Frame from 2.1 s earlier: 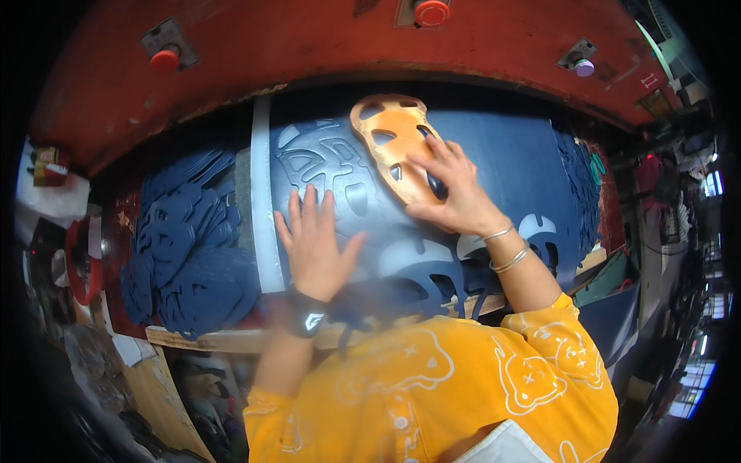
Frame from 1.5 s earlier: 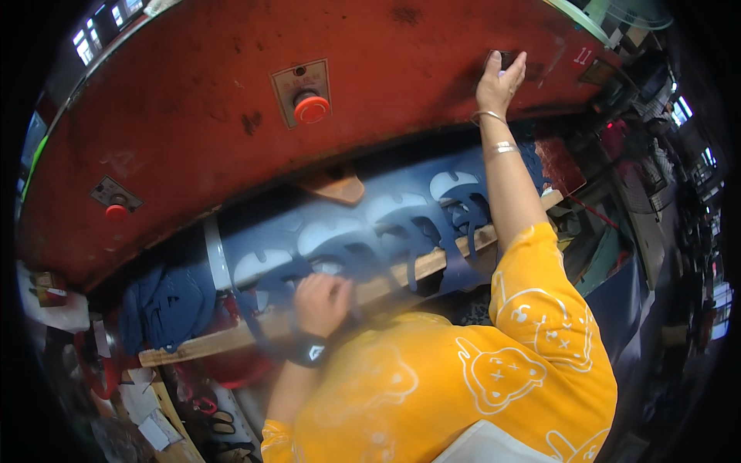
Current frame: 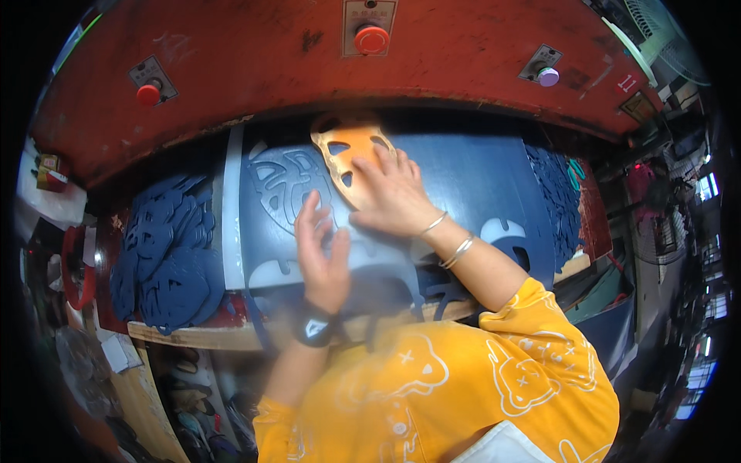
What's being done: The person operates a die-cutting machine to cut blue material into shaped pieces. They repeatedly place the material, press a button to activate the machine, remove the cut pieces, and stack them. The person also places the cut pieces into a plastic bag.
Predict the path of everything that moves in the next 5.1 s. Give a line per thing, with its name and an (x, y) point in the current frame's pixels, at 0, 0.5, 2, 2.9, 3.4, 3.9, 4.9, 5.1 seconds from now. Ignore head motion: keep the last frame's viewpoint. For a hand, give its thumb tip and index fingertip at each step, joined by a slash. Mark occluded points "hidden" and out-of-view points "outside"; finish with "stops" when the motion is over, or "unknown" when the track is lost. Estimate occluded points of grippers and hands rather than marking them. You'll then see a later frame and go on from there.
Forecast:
orange cutting die: (354, 156) (396, 129) (445, 210) (445, 210) (399, 134) (449, 137) (445, 179) (445, 179)
large blue material sheet: (394, 208) (394, 208) (395, 249) (378, 224) (375, 174) (375, 174) (384, 223) (403, 219)
sliding press table with wooden edge: (365, 226) (365, 226) (382, 245) (365, 226) (364, 191) (364, 191) (402, 232) (427, 233)
left hand: (345, 230)/(316, 197) (382, 221)/(338, 174) (368, 278)/(354, 285) (369, 291)/(349, 298) (418, 204)/(374, 158) (407, 221)/(386, 178) (378, 273)/(367, 281) (366, 266)/(355, 273)
right hand: (358, 216)/(359, 159) (413, 160)/(396, 129) (456, 275)/(458, 259) (480, 260)/(462, 242) (398, 192)/(400, 145) (453, 185)/(453, 148) (530, 137)/(574, 131) (480, 246)/(484, 232)

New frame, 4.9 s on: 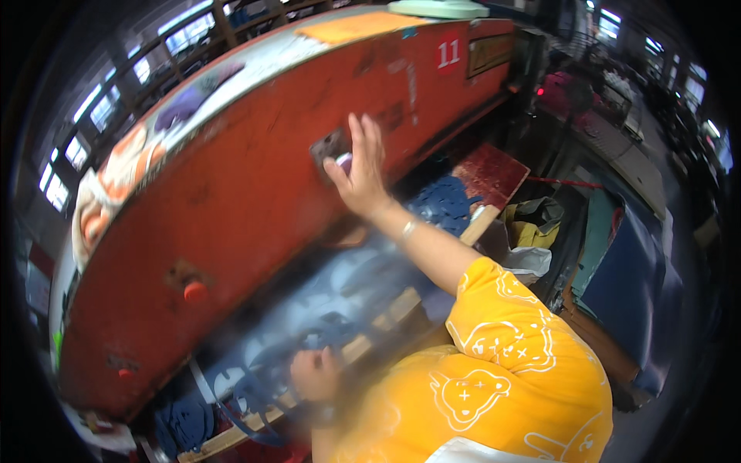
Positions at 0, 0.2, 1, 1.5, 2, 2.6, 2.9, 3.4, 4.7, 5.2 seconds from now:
orange cutting die: (351, 237) (351, 237) (351, 237) (377, 274) (417, 285) (518, 273) (514, 256) (533, 271) stops
large blue material sheet: (330, 307) (347, 293) (345, 298) (354, 338) (354, 338) (354, 338) (354, 338) (351, 348) (389, 355) (394, 358)
sliding press table with wooden edge: (330, 307) (348, 294) (365, 307) (407, 360) stops
bunch of blue cut pieces: hidden hidden hidden hidden (402, 301) (402, 301) (402, 301) (402, 301) (413, 321) (352, 315)
left hand: (326, 349)/(322, 359) (321, 348)/(317, 358) (345, 357)/(340, 369) (388, 361)/(372, 340) (459, 338)/(420, 320) (441, 336)/(427, 318) (383, 426)/(372, 416) outside (466, 356)/(455, 326) (367, 351)/(358, 325)
right hand: (327, 165)/(355, 119) (391, 273)/(389, 259) (417, 321)/(421, 307) (409, 322)/(394, 284) (441, 318)/(421, 286) (556, 263)/(517, 261) (526, 289)/(525, 262) (459, 297)/(454, 287) (521, 338)/(515, 329) (482, 328)/(486, 328)

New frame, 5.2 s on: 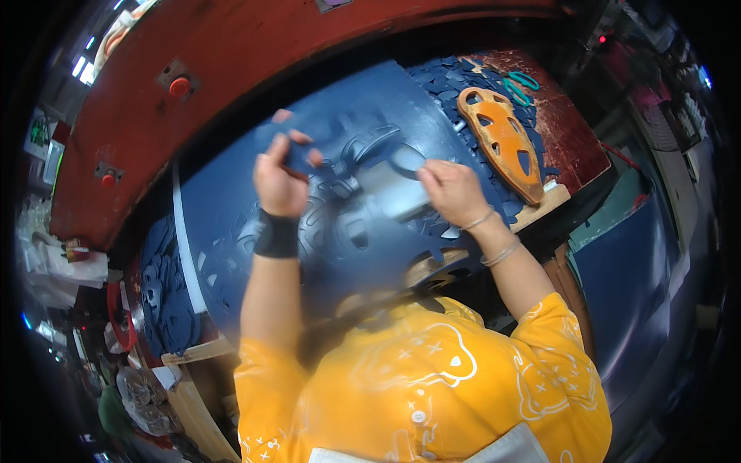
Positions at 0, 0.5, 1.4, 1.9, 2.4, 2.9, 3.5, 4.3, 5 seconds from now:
large blue material sheet: (336, 197) (319, 194) (283, 192) (283, 192) (283, 192) (283, 192) (301, 211) (283, 218) (283, 218)
bunch of blue cut pieces: (313, 141) (329, 238) (323, 193) (354, 191) (349, 188) (352, 189) (132, 135) (247, 227) (256, 216)
left hand: (281, 136)/(287, 115) (362, 263)/(380, 224) (281, 208)/(294, 161) (306, 194)/(334, 161) (298, 189)/(330, 160) (323, 191)/(334, 157) (96, 158)/(102, 134) (218, 259)/(194, 228) (201, 232)/(201, 202)
right hand: (419, 172)/(427, 180) (448, 175)/(459, 185) (308, 228)/(327, 207) (345, 218)/(353, 214) (349, 215)/(338, 199) (342, 218)/(336, 220) (394, 230)/(405, 222) (253, 222)/(250, 206) (266, 264)/(285, 252)

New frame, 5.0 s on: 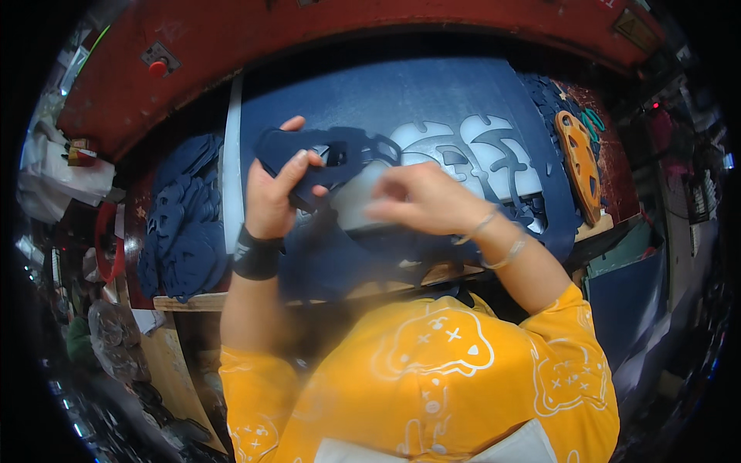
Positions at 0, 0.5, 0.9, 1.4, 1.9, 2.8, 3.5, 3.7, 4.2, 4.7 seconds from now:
large blue material sheet: (388, 162) (389, 168) (379, 168) (379, 168) (379, 168) (379, 168) (373, 163) (370, 159) (370, 156) (395, 160)
bunch of blue cut pieces: (324, 156) (211, 63) (232, 45) (276, 59) (310, 254) (246, 202) (135, 148) (85, 185) (181, 213) (181, 213)
left hand: (305, 149)/(301, 118) (170, 77)/(178, 59) (191, 47)/(202, 28) (235, 48)/(242, 30) (306, 269)/(312, 224) (222, 194)/(226, 172) (92, 150)/(102, 133) (62, 163)/(63, 152) (170, 248)/(144, 245) (243, 189)/(233, 174)
right hand: (373, 208)/(385, 201) (410, 228)/(416, 225) (375, 190)/(390, 178) (380, 96)/(392, 81) (347, 266)/(350, 271) (321, 291)/(331, 259) (366, 254)/(381, 246) (374, 254)/(379, 246) (492, 190)/(486, 184) (566, 159)/(567, 141)

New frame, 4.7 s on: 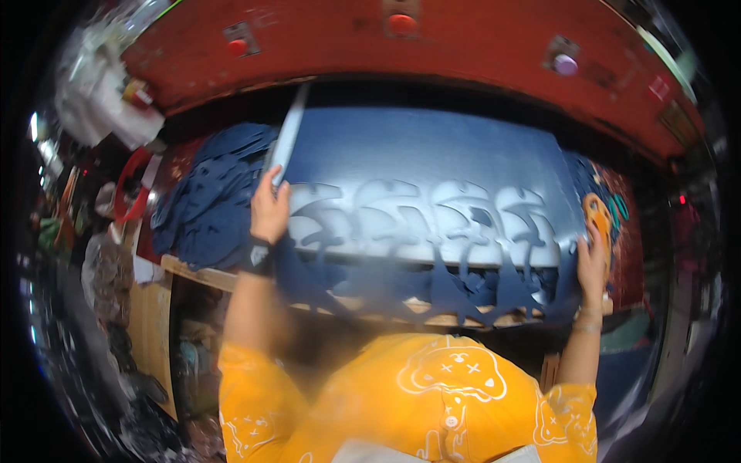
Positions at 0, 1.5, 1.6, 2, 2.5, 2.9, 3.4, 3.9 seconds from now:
orange cutting die: (597, 222) (556, 307) (555, 309) (576, 382) (457, 193) (331, 143) (329, 148) (334, 164)
left hand: (284, 186)/(278, 169) (276, 198)/(273, 183) (275, 198)/(272, 181) (411, 309)/(447, 279) (324, 235)/(329, 214) (312, 230)/(308, 210) stops
right hand: (581, 239)/(587, 223) (586, 326)/(563, 284) (584, 332)/(561, 286) (506, 418)/(579, 326) (419, 248)/(479, 184) (331, 187)/(336, 152) (324, 190)/(329, 160) (373, 200)/(388, 175)

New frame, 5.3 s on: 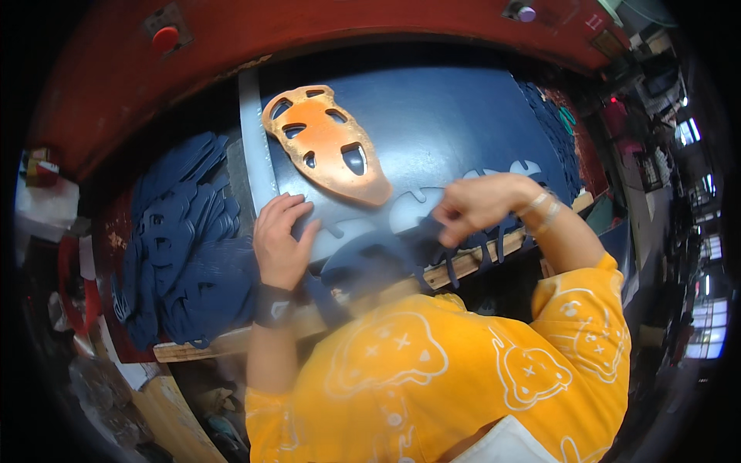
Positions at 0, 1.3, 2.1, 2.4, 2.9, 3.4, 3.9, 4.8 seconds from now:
orange cutting die: (325, 144) (334, 148) (316, 170) (316, 170) (316, 170) (316, 170) (316, 170) (399, 215)
large blue material sheet: (411, 168) (403, 171) (428, 192) (451, 222) (452, 217) (464, 229) (465, 266) (477, 326)
sliding press table with wooden edge: (359, 191) (359, 191) (369, 209) (369, 204) (370, 190) (391, 204) (395, 243) (431, 327)
left hand: (314, 223)/(307, 208) (322, 227)/(314, 215) (353, 291)/(350, 291) (370, 294)/(360, 304) (371, 271)/(357, 286) (370, 279)/(358, 289) (391, 316)/(380, 327) (427, 342)/(397, 327)
right hand: (440, 242)/(446, 231) (344, 205)/(337, 148) (444, 188)/(453, 159) (555, 133)/(582, 122) (535, 172)/(546, 155) (456, 261)/(465, 246) (483, 278)/(484, 266) (466, 335)/(445, 291)

